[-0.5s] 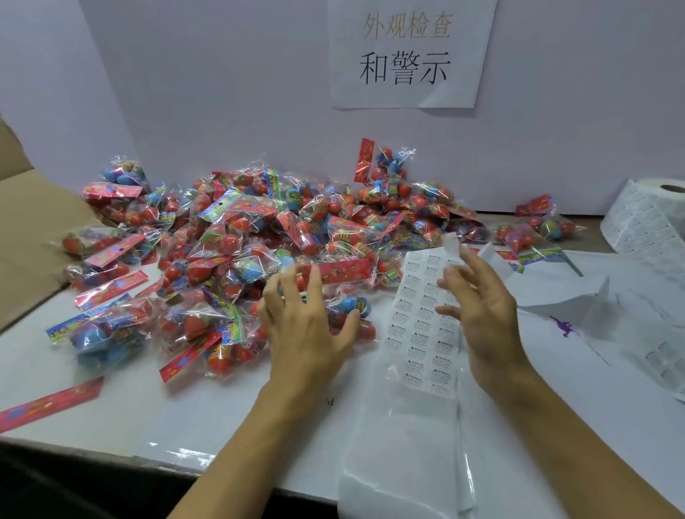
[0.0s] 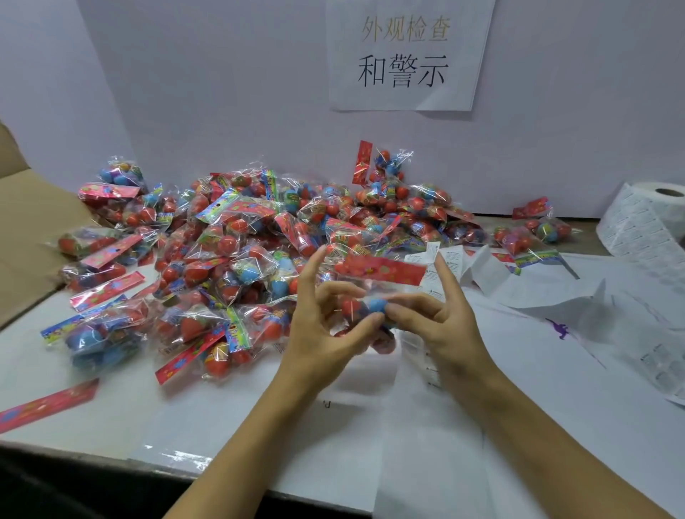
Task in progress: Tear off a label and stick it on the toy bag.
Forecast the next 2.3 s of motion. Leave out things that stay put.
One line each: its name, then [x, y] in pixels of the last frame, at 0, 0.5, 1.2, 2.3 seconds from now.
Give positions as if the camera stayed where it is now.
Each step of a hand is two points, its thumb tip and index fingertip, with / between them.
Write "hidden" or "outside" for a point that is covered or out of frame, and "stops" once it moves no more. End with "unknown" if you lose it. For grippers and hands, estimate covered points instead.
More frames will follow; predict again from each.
clear toy bag with red header: [370, 303] [375, 297] [358, 277] [354, 276]
left hand: [376, 315]/[340, 251] [380, 309]/[371, 293] [360, 310]/[362, 284] [369, 301]/[355, 277]
right hand: [387, 309]/[437, 251] [398, 293]/[435, 252] [385, 319]/[400, 262] [392, 298]/[388, 313]

